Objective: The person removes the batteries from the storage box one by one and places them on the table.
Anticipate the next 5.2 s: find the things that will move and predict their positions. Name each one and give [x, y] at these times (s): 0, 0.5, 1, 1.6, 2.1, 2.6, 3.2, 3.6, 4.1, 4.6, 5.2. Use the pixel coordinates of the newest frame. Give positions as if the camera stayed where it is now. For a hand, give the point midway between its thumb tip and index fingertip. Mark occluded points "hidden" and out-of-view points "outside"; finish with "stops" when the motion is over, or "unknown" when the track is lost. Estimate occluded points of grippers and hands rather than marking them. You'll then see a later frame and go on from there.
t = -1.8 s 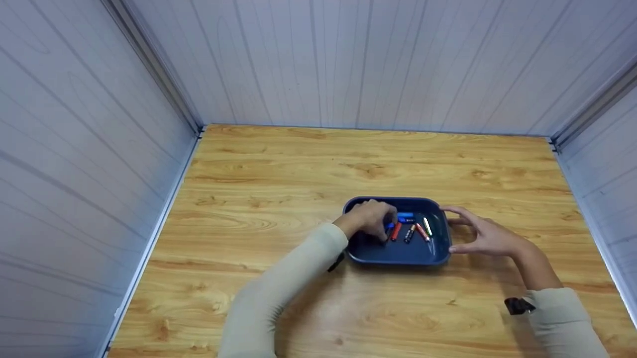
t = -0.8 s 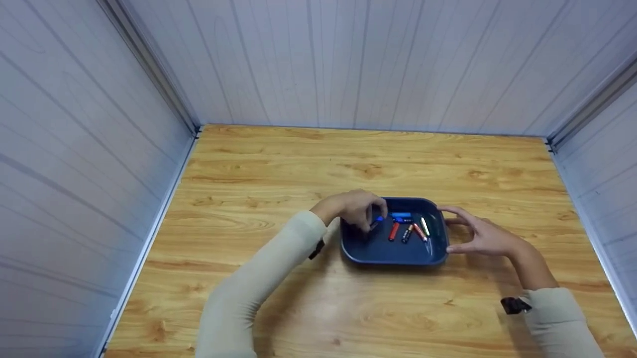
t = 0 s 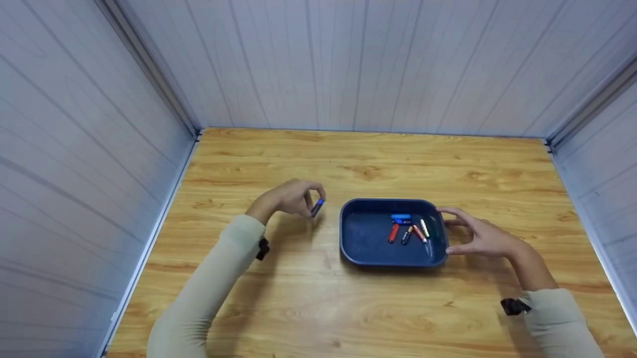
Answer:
black and blue battery: [317, 207] [309, 205] [309, 210] [310, 211] [304, 212] stops
left hand: [315, 207] [307, 205] [307, 209] [307, 209] [307, 204] [321, 195] [352, 204] [368, 211] [384, 224] [391, 230] [395, 233]

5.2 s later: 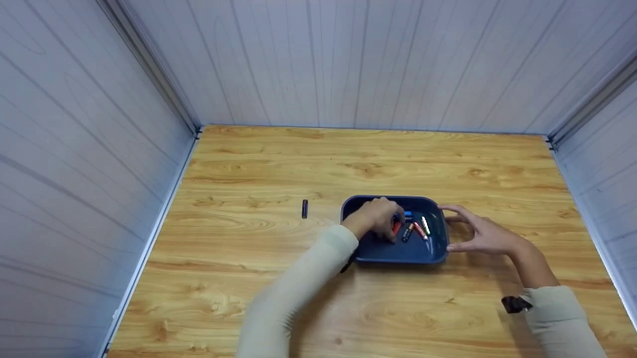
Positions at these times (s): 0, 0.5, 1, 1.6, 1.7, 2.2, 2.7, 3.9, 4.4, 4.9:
red battery: [396, 229] [395, 232] [395, 232] [388, 218] [387, 216] [368, 208] [334, 198] [298, 202] stops
left hand: [397, 230] [394, 235] [393, 233] [386, 218] [384, 217] [366, 207] [333, 198] [295, 202] [296, 207] [296, 207]

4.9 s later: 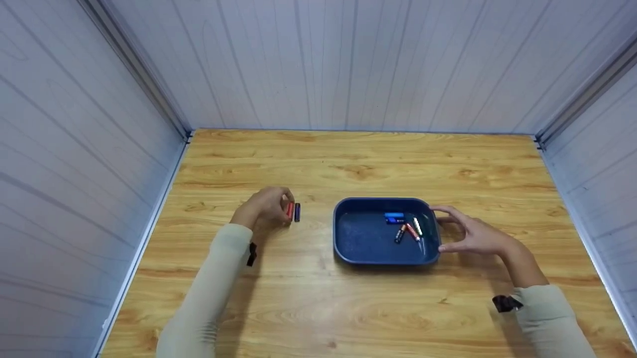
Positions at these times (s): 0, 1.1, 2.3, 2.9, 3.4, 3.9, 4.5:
left hand: [288, 210] [288, 201] [329, 192] [356, 196] [378, 204] [391, 215] [397, 229]

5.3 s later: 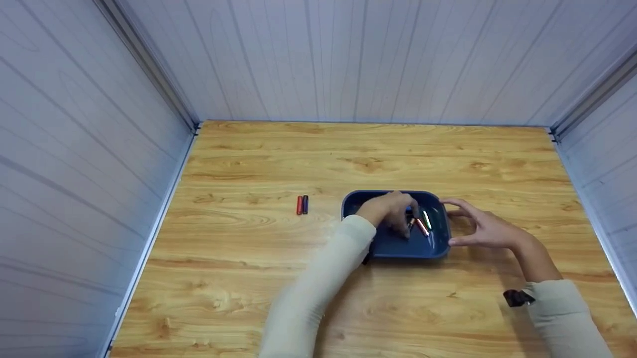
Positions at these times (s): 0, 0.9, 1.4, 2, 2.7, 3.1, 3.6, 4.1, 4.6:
black and gold battery: [410, 226] [410, 224] [408, 227] [409, 228] [409, 223] [405, 221] [392, 210] [364, 197] [331, 184]
left hand: [408, 227] [405, 228] [402, 228] [401, 228] [403, 222] [400, 221] [386, 210] [361, 196] [328, 185]

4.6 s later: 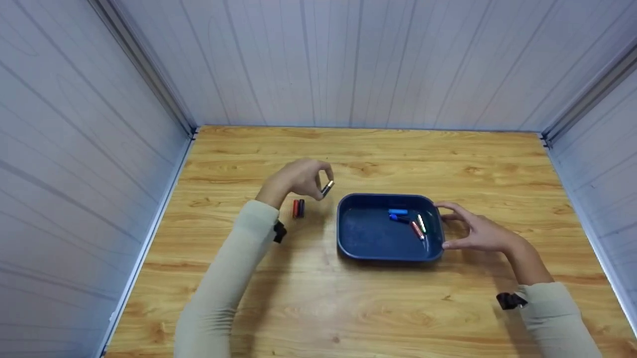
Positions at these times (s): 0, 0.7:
black and gold battery: [326, 188] [287, 182]
left hand: [323, 189] [285, 184]

